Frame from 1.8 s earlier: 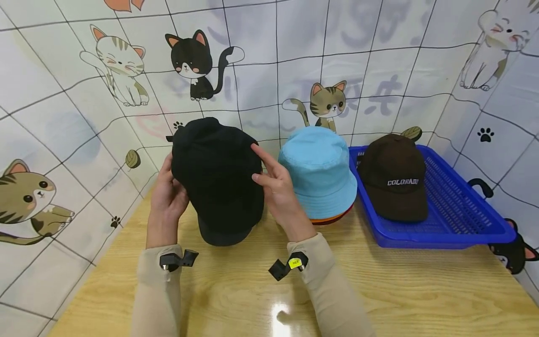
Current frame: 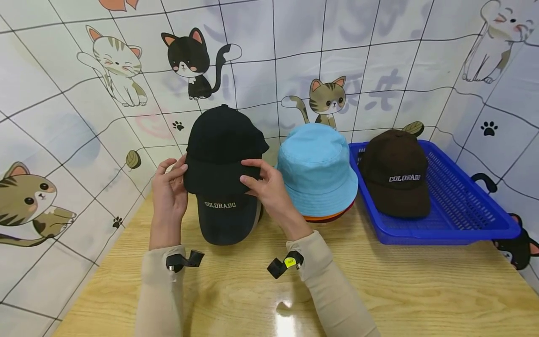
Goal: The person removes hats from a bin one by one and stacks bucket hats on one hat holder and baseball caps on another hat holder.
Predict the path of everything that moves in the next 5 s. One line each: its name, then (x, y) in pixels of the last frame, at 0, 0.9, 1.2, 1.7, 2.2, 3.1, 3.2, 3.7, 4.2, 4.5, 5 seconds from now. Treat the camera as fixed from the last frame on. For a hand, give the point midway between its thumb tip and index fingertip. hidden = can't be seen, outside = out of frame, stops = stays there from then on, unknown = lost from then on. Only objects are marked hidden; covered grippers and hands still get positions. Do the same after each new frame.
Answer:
plain black baseball cap: (225, 153) (222, 158) (224, 153) (219, 166) (220, 177) (225, 186) stops
left hand: (185, 162) (185, 166) (185, 164) (179, 173) (185, 182) (195, 202) (196, 204) (199, 209) (202, 208) (203, 207) (201, 204)
right hand: (244, 171) (238, 175) (245, 173) (234, 193) (237, 211) (244, 224) (243, 225) (247, 228) (247, 229) (250, 224) (251, 220)

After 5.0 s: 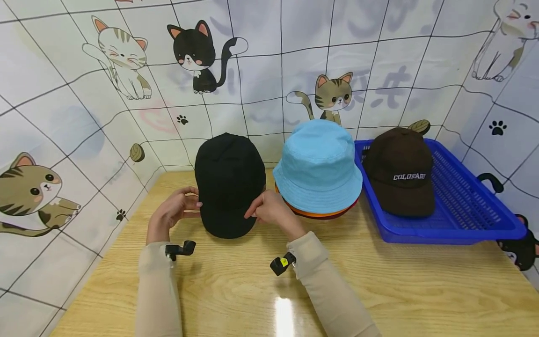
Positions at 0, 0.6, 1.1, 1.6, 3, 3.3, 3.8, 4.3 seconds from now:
left hand: (205, 199) (200, 193) (195, 176) (214, 167) (361, 232) (385, 225) (392, 215) (390, 215)
right hand: (254, 216) (255, 217) (256, 205) (258, 180) (409, 120) (419, 124) (415, 129) (408, 133)

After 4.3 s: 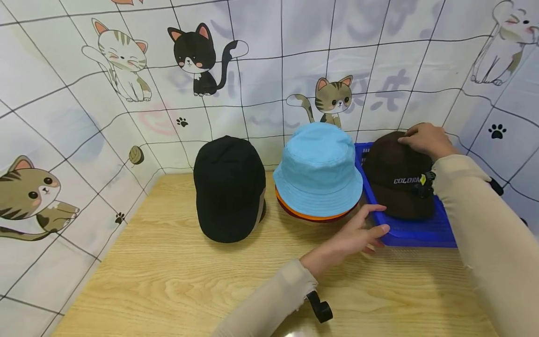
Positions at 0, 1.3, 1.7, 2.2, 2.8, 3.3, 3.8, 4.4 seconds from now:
brown Colorado baseball cap: (399, 174) (416, 144) (419, 138) (413, 135) (368, 200) (312, 205) (259, 193) (231, 191)
left hand: (391, 218) (392, 218) (391, 217) (376, 223) (316, 195) (267, 176) (224, 156) (190, 153)
right hand: (408, 136) (455, 99) (467, 77) (478, 59) (415, 141) (352, 179) (314, 179) (274, 171)

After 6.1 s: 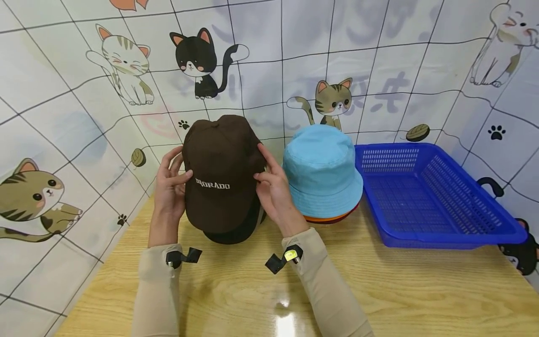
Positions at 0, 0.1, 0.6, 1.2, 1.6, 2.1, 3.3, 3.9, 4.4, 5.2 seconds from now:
brown Colorado baseball cap: (221, 172) (222, 171) (223, 162) (228, 150) (233, 137) (227, 143) (222, 167) (223, 174) (226, 180) (228, 186)
left hand: (190, 157) (190, 156) (190, 151) (195, 159) (198, 157) (189, 159) (192, 174) (198, 181) (199, 190) (201, 195)
right hand: (259, 159) (260, 159) (262, 167) (258, 158) (261, 160) (250, 161) (248, 190) (250, 197) (252, 205) (253, 217)

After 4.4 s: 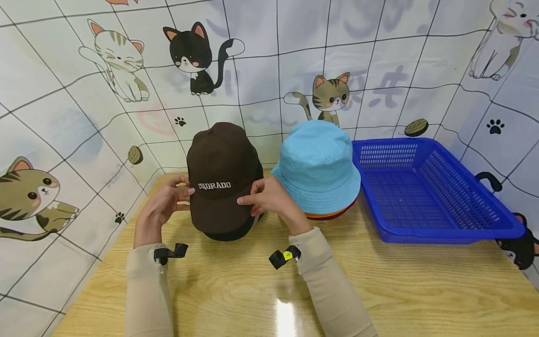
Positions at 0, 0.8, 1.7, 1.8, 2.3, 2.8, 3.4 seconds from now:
left hand: (196, 187) (198, 193) (198, 195) stops
right hand: (249, 203) (250, 215) (249, 215) (249, 212) stops

